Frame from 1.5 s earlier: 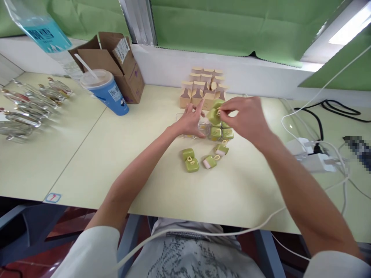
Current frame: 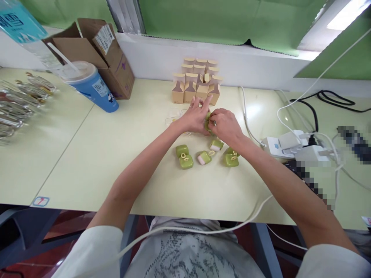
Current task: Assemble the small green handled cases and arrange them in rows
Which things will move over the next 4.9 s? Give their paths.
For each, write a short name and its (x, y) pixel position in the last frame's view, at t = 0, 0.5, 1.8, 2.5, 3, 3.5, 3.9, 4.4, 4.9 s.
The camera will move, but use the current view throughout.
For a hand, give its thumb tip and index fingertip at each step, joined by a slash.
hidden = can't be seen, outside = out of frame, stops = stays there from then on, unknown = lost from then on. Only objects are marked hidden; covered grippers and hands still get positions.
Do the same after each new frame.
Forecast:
green case with loop handle: (209, 125) (217, 129) (194, 147) stops
green case with loop handle: (209, 117) (218, 115) (202, 140) stops
green case with loop handle: hidden hidden (222, 117) (224, 119) (223, 118) (228, 110) (239, 140) (215, 170) (218, 168)
green case with loop handle: hidden hidden (221, 124) (224, 126) (224, 125) (228, 121) (238, 152) (214, 186) (218, 186)
left hand: (206, 136)/(215, 99) (210, 139)/(215, 98) (222, 135)/(229, 97) (221, 134)/(225, 97) (219, 132)/(227, 104) (219, 133)/(227, 101) (228, 133)/(230, 87) (172, 113)/(177, 101) (170, 119)/(175, 115)
right hand: (212, 121)/(209, 127) (226, 121)/(218, 127) (228, 123)/(225, 121) (225, 125)/(226, 129) (226, 122)/(222, 127) (234, 113)/(229, 116) (246, 143)/(245, 146) (223, 180)/(226, 185) (242, 175)/(239, 173)

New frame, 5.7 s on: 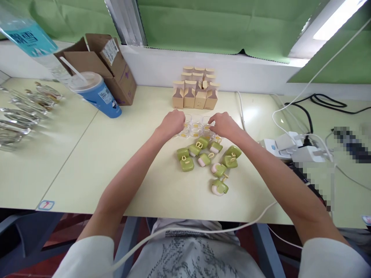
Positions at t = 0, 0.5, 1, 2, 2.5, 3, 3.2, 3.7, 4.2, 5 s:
green case with loop handle: (187, 164) (187, 164) (187, 164) (187, 164) (187, 163) (212, 170) (215, 171) (235, 164) (232, 164) (196, 179)
small pinkish-white insert: hidden hidden hidden hidden hidden (204, 168) (206, 167) (171, 138) (175, 132) (176, 135)
right hand: (212, 127)/(209, 124) (210, 121)/(207, 122) (204, 116)/(207, 120) (205, 148)/(199, 146) (187, 169)/(179, 159) (206, 174)/(203, 164) (208, 172)/(206, 166) (228, 163)/(227, 156) (227, 164)/(223, 157) (195, 174)/(187, 168)

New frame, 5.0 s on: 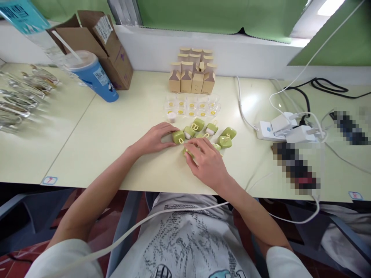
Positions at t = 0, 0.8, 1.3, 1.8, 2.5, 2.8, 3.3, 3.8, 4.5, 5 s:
green case with loop handle: (179, 137) (200, 126) (199, 123) (203, 132) (207, 123) (188, 138) (184, 147) (184, 152) stops
green case with loop handle: (188, 152) (195, 157) stops
small pinkish-white insert: hidden (198, 132) (197, 137) (192, 130) (174, 112) (156, 120) (162, 118) (164, 116) (170, 116) (169, 116)
left hand: (177, 143)/(179, 132) (191, 139)/(202, 132) (200, 143)/(202, 132) (196, 135)/(197, 125) (176, 119)/(172, 109) (158, 125)/(161, 122) (163, 119)/(163, 119) (163, 118)/(166, 115) (167, 120)/(170, 115) (167, 117)/(169, 115)
right hand: (189, 150)/(181, 146) (199, 137)/(193, 119) (200, 139)/(187, 128) (197, 131)/(189, 119) (197, 131)/(197, 115) (181, 146)/(177, 138) (181, 152)/(173, 146) (189, 129)/(183, 128) (191, 128)/(189, 130) (185, 135)/(183, 130)

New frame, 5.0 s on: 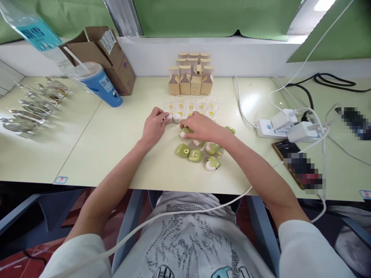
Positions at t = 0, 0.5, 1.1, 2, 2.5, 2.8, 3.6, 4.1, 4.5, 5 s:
green case with loop handle: (186, 131) (202, 90) (182, 118) (182, 133) (185, 140) stops
small pinkish-white insert: hidden (198, 83) (175, 119) (172, 115) (180, 118) (186, 116) stops
left hand: (167, 119)/(170, 116) (166, 111)/(162, 101) (177, 122)/(177, 115) (175, 118)/(172, 112) (183, 124)/(173, 113) (170, 122)/(157, 104) (170, 124)/(163, 110) (170, 124)/(163, 110) (169, 123)/(163, 109) (180, 128)/(174, 111)
right hand: (185, 135)/(183, 130) (196, 78)/(200, 80) (182, 120)/(173, 112) (182, 130)/(181, 132) (178, 116)/(177, 110) (187, 117)/(184, 114) (188, 117)/(187, 118) (188, 116)/(188, 122) (183, 122)/(187, 125) (191, 119)/(191, 122)

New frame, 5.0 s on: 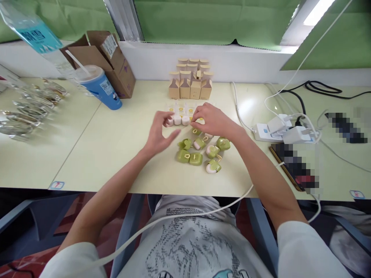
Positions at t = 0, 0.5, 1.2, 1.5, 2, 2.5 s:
green case with loop handle: (184, 157) (186, 160) (157, 142) (160, 139) (157, 141) (157, 141)
green case with loop handle: (196, 159) (196, 161) (161, 130) (168, 133) stops
green case with loop handle: (199, 144) (199, 144) (199, 144) (199, 144) (200, 141) (194, 138)
green case with loop handle: (185, 144) (186, 147) (153, 132) stops
left hand: (181, 132)/(175, 116) (201, 168)/(201, 157) (163, 128)/(162, 123) (170, 136)/(171, 127) (193, 148)/(198, 141) (187, 143)/(194, 131)
right hand: (192, 123)/(191, 126) (209, 143)/(204, 146) (206, 155)/(201, 161) (203, 149)/(198, 145) (198, 145)/(194, 138) (192, 144)/(187, 134)

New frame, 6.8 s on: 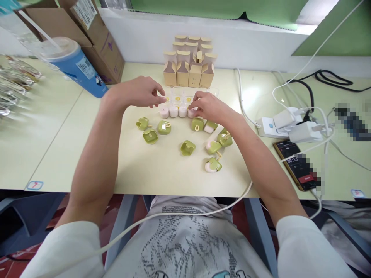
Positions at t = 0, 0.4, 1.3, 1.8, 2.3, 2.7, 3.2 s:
left hand: (165, 98)/(162, 99) (164, 99)/(162, 91) (192, 111)/(194, 114) (192, 111)/(193, 113) (189, 108)/(190, 111) (191, 104)/(191, 109) (195, 85)/(196, 90)
right hand: (196, 111)/(187, 107) (216, 99)/(212, 91) (216, 91)/(213, 86) (210, 87)/(208, 88) (209, 89)/(207, 89) (202, 119)/(203, 116) (196, 122)/(200, 119)

